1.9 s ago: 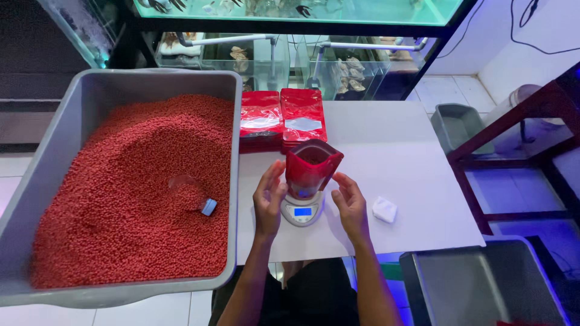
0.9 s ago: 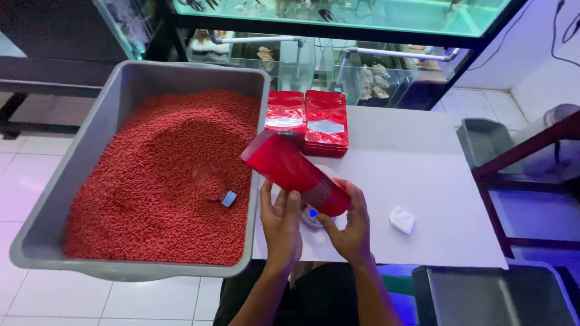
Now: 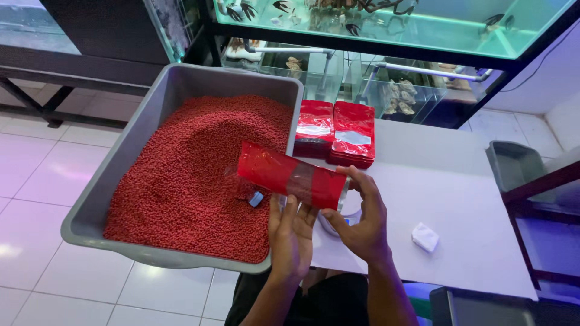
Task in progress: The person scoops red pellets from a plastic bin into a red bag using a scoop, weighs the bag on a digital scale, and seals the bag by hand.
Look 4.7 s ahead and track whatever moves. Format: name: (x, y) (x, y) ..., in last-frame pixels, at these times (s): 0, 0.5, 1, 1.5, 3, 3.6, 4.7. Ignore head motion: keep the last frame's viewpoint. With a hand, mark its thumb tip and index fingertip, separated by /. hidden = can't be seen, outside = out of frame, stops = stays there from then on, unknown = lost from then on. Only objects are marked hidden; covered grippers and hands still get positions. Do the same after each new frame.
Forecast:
red stand-up pouch: (292, 176) (306, 172) (354, 176) (358, 183) (368, 186) (409, 210) (402, 218)
left hand: (292, 197)/(283, 177) (307, 200)/(281, 176) (344, 195)/(333, 166) (343, 200)/(333, 169) (357, 204)/(355, 179) (394, 224)/(399, 201) (399, 217)/(401, 203)
right hand: (323, 208)/(351, 168) (333, 213)/(358, 175) (339, 212)/(363, 182) (352, 204)/(370, 184) (363, 208)/(374, 190) (399, 230)/(412, 211) (411, 217)/(417, 206)

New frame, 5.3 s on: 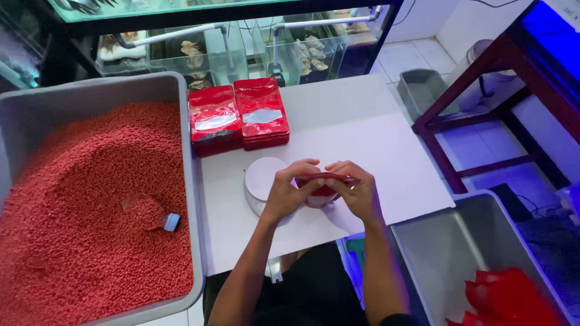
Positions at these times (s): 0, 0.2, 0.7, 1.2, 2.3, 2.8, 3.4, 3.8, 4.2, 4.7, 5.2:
red stand-up pouch: (322, 187) (322, 187) (322, 187) (322, 187) (322, 188) (335, 188) (440, 218) (528, 290) (539, 321) (501, 303) (494, 298)
left hand: (324, 183)/(322, 176) (319, 182)/(318, 171) (318, 181)/(315, 163) (320, 182)/(317, 165) (319, 190)/(311, 164) (329, 190)/(328, 170) (428, 218)/(434, 203) (521, 289)/(523, 277) (525, 312)/(536, 301) (485, 288)/(492, 281) (493, 313)/(487, 272)
right hand: (326, 180)/(329, 181) (331, 180)/(331, 170) (335, 179)/(336, 169) (338, 181)/(339, 171) (338, 183)/(344, 161) (341, 186)/(342, 178) (437, 218)/(444, 214) (528, 295)/(532, 296) outside/(552, 321) (516, 311)/(512, 299) (501, 308)/(504, 300)

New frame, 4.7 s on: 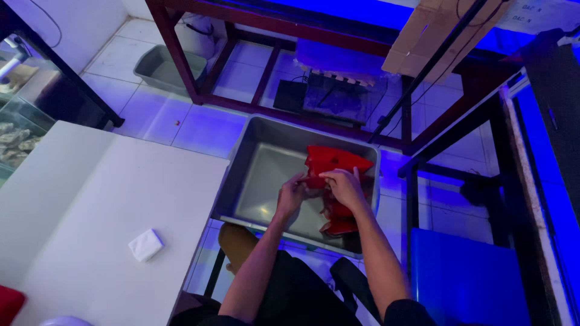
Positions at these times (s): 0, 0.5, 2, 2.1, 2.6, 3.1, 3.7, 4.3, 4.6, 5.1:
red stand-up pouch: (317, 183) (314, 183) (287, 228) (287, 228) hidden hidden hidden hidden hidden hidden
red stand-up pouch: (8, 303) (8, 303) (8, 303) (8, 303) (8, 303) outside outside outside outside outside
left hand: (306, 183)/(306, 173) (321, 193)/(298, 171) (93, 267)/(99, 244) (59, 296)/(69, 270) outside outside outside outside outside outside
right hand: (326, 178)/(319, 173) (323, 182)/(321, 175) (144, 248)/(129, 222) (126, 261)/(106, 241) outside outside outside outside outside outside

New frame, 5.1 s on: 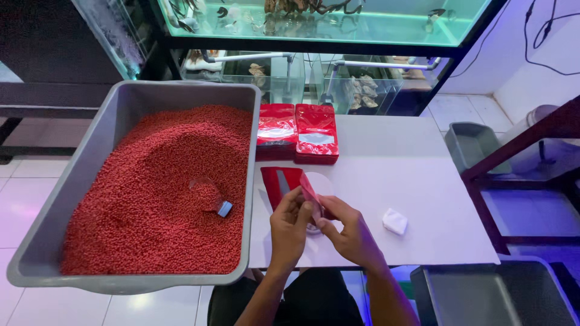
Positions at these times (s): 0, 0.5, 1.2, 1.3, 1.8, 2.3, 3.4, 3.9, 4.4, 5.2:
red stand-up pouch: (288, 188) (287, 193) (290, 190) (299, 186) (340, 187) (338, 197) (332, 202) (330, 201) (337, 199) (346, 193)
left hand: (310, 203)/(307, 186) (322, 219)/(312, 196) (322, 210)/(315, 186) (324, 215)/(327, 188) (316, 194)/(303, 169) (307, 179)/(302, 166) (285, 191)/(281, 190) (282, 191)/(278, 185) (278, 184)/(296, 183) (322, 206)/(301, 172)
right hand: (315, 218)/(309, 197) (326, 213)/(321, 208) (331, 213)/(326, 205) (334, 224)/(326, 199) (361, 238)/(366, 202) (364, 243)/(365, 210) (372, 236)/(363, 210) (373, 229)/(353, 217) (366, 228)/(364, 214) (356, 232)/(365, 223)

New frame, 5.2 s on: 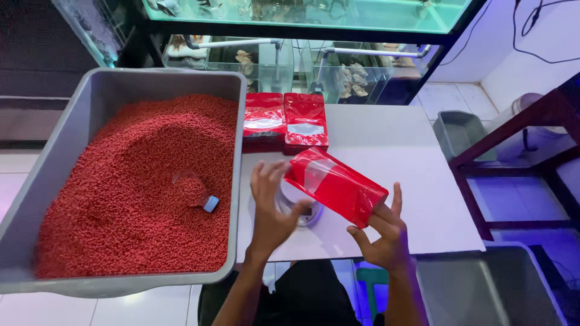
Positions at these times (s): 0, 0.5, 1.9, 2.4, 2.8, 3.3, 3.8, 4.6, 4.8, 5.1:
red stand-up pouch: (335, 186) (341, 217) (107, 191) (111, 200) (126, 201) (111, 201) (105, 197) (112, 204) (109, 201) (104, 198)
clear plastic bottle scoop with blue cap: (195, 192) (195, 192) (198, 203) (200, 176) (189, 136) (155, 123) (186, 218) (155, 151) (140, 136) (168, 152)
left hand: (311, 200)/(288, 165) (346, 249)/(342, 188) (141, 201)/(77, 179) (156, 206)/(76, 180) (171, 207)/(97, 176) (154, 204)/(75, 183) (144, 201)/(72, 182) (159, 205)/(80, 179) (153, 205)/(72, 182) (146, 203)/(69, 183)
right hand: (346, 224)/(355, 215) (350, 239)/(360, 229) (210, 217)/(213, 200) (208, 180)/(204, 158) (205, 141)/(191, 114) (176, 131)/(147, 118) (197, 221)/(187, 216) (179, 153)/(156, 138) (168, 140)/(149, 133) (175, 159)/(154, 157)

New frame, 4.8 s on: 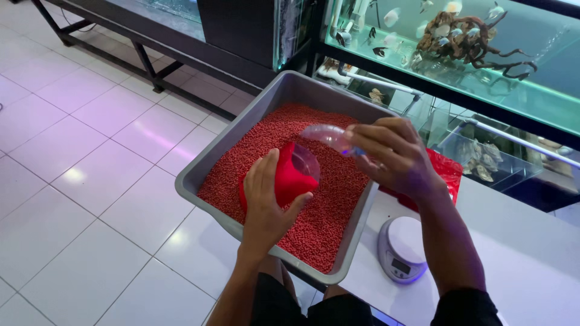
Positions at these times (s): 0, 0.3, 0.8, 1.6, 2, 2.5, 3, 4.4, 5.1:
clear plastic bottle scoop with blue cap: (332, 139) (326, 157) (327, 192) (332, 140) (328, 202) (333, 192) (325, 155) (353, 145) (323, 175)
right hand: (353, 153)/(347, 142) (330, 166)/(318, 157) (340, 194)/(330, 183) (353, 153)/(343, 146) (338, 207)/(328, 196) (348, 189)/(337, 180) (346, 165)/(340, 146) (367, 152)/(365, 130) (329, 186)/(319, 172)

